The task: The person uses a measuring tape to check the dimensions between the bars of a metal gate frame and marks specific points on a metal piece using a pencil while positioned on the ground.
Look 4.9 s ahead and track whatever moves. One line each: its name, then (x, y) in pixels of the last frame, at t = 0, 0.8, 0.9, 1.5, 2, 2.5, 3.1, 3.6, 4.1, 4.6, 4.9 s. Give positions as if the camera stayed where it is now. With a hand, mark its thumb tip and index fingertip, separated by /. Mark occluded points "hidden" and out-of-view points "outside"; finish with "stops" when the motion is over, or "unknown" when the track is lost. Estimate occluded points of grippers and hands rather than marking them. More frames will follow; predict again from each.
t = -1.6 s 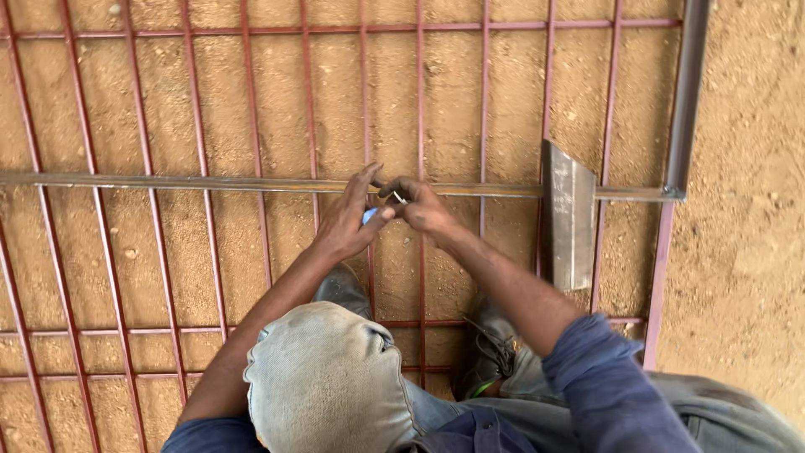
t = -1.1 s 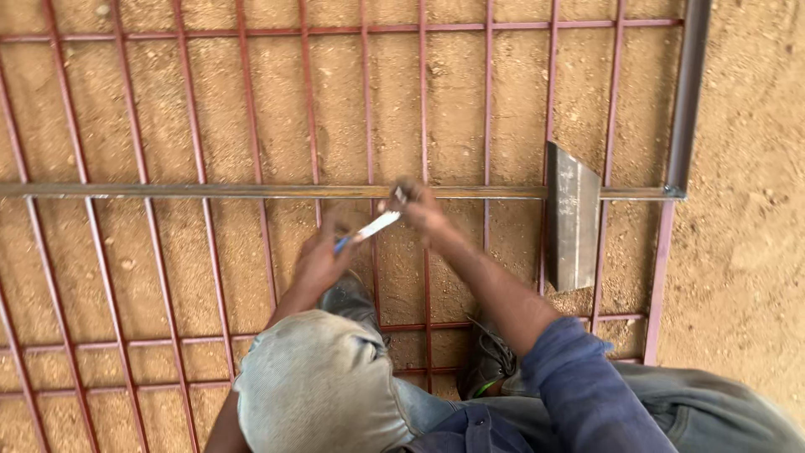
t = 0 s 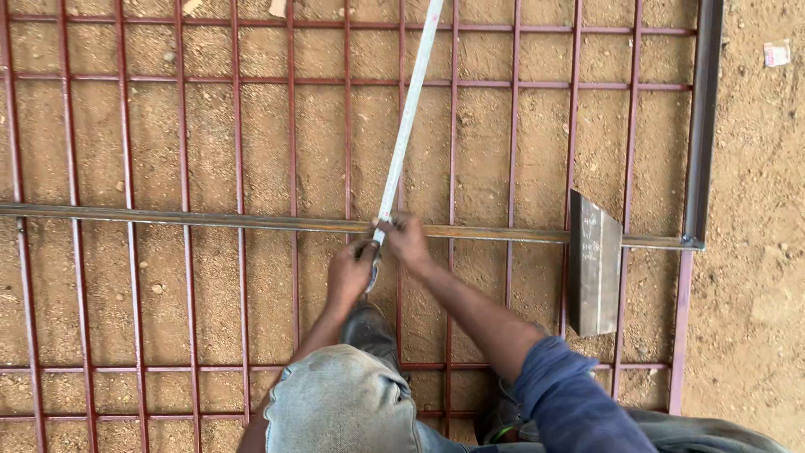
blue and white tape measure: (372, 271) (388, 307) (390, 300) (394, 291) (395, 297) (396, 297) (395, 285) stops
white marking pencil: (398, 224) (408, 156) (407, 171) (414, 193) (411, 189) (415, 189) (454, 192) (569, 208) (628, 247) (669, 255) (658, 256)
left hand: (374, 246)/(374, 248) (391, 282)/(392, 290) (394, 272)/(395, 281) (397, 259)/(393, 268) (397, 266)/(398, 276) (398, 265)/(397, 271) (397, 254)/(397, 257) (398, 253)/(396, 267) stops
right hand: (379, 221)/(376, 226) (395, 160)/(392, 148) (397, 175)/(395, 160) (403, 201)/(401, 194) (401, 197)/(400, 189) (404, 195)/(403, 187) (442, 200)/(436, 186) (545, 214)/(540, 196) (607, 250)/(600, 234) (643, 254)/(642, 239) (639, 259)/(634, 246)

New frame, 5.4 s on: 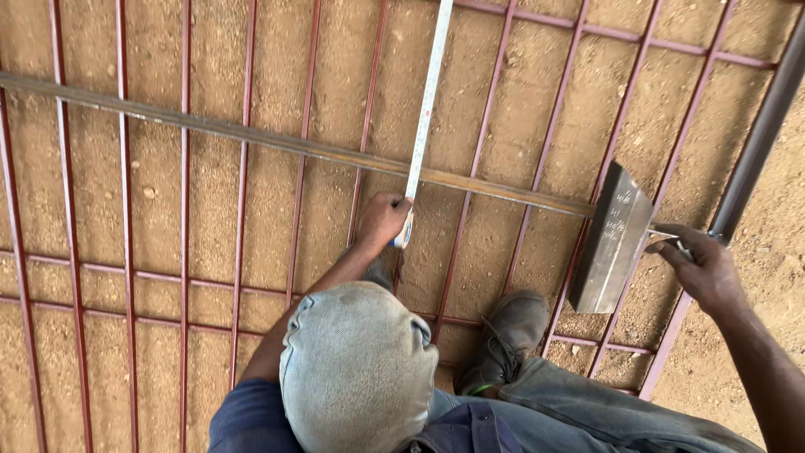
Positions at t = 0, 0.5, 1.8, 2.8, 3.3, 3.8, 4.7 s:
white marking pencil: (683, 250) (674, 251) (671, 253) (677, 253) (614, 261) stops
right hand: (662, 247)/(655, 230) (651, 251)/(650, 231) (648, 253)/(645, 238) (680, 263)/(681, 250) (609, 258)/(612, 254) (607, 253)/(607, 253) (609, 249)/(611, 248)

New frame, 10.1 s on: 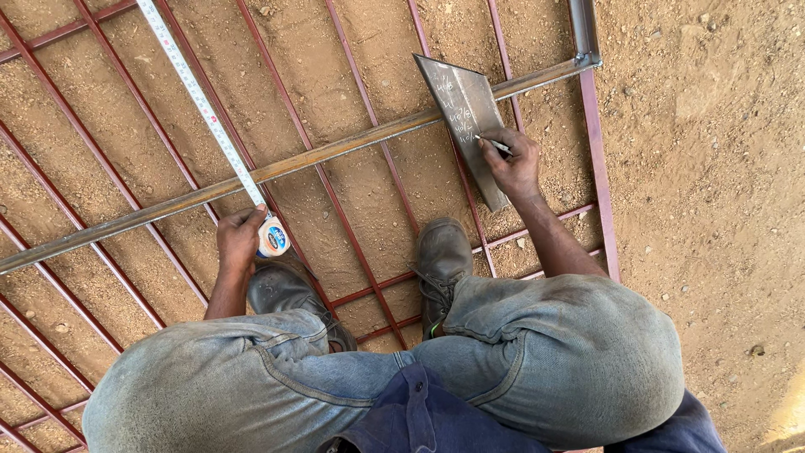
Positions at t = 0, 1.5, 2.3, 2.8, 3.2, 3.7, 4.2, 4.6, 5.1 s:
blue and white tape measure: (273, 238) (256, 242) (248, 244) (250, 242) (241, 243) (249, 230) (253, 223) (238, 247) (238, 249)
white marking pencil: (493, 143) (486, 79) (432, 136) (434, 140) (443, 131) (440, 136) (438, 141) stops
left hand: (263, 208)/(265, 212) (241, 216)/(246, 221) (234, 212)/(236, 215) (235, 214)/(238, 221) (224, 217)/(230, 221) (236, 214)/(236, 216) (240, 208)/(238, 211) (224, 221)/(227, 220) (221, 223)/(224, 223)
right hand: (485, 141)/(483, 140) (470, 90)/(464, 82) (423, 145)/(416, 137) (425, 149)/(420, 141) (432, 139)/(427, 130) (329, 110)/(323, 99) unknown

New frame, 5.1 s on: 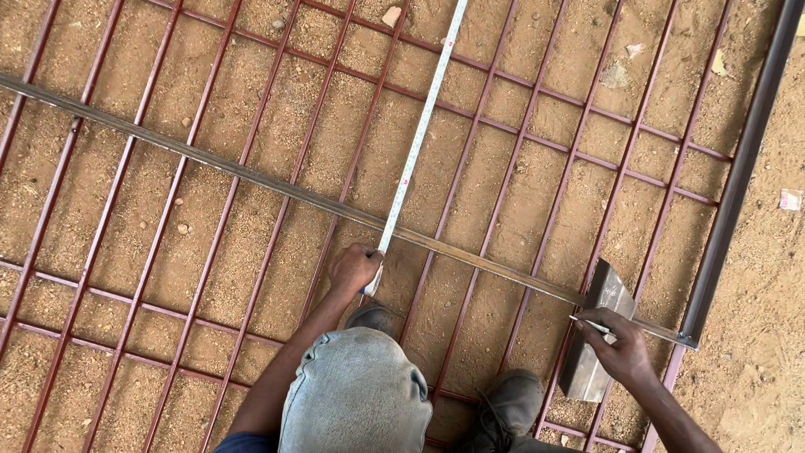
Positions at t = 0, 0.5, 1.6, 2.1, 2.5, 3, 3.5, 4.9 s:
right hand: (580, 326)/(577, 319) (584, 324)/(583, 320) (582, 325)/(581, 322) (546, 377)/(544, 374) (538, 389)/(530, 387) (544, 379)/(531, 376) (547, 379)/(531, 372) (546, 372)/(533, 369)

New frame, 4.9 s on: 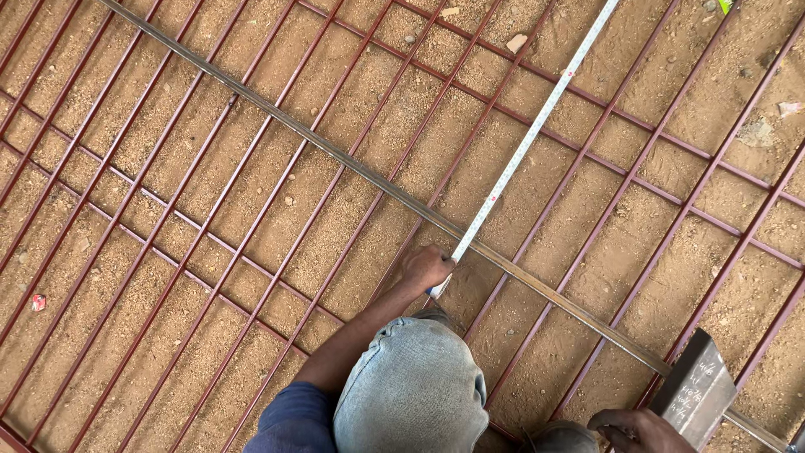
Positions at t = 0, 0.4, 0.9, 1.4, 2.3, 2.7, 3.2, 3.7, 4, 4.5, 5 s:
blue and white tape measure: (439, 286) (439, 286) (439, 285) (457, 303) (480, 313) (482, 314) (482, 314) (486, 313) stops
left hand: (455, 265)/(447, 265) (455, 265)/(447, 265) (457, 265)/(449, 265) (474, 282)/(465, 285) (494, 291)/(487, 297) stops

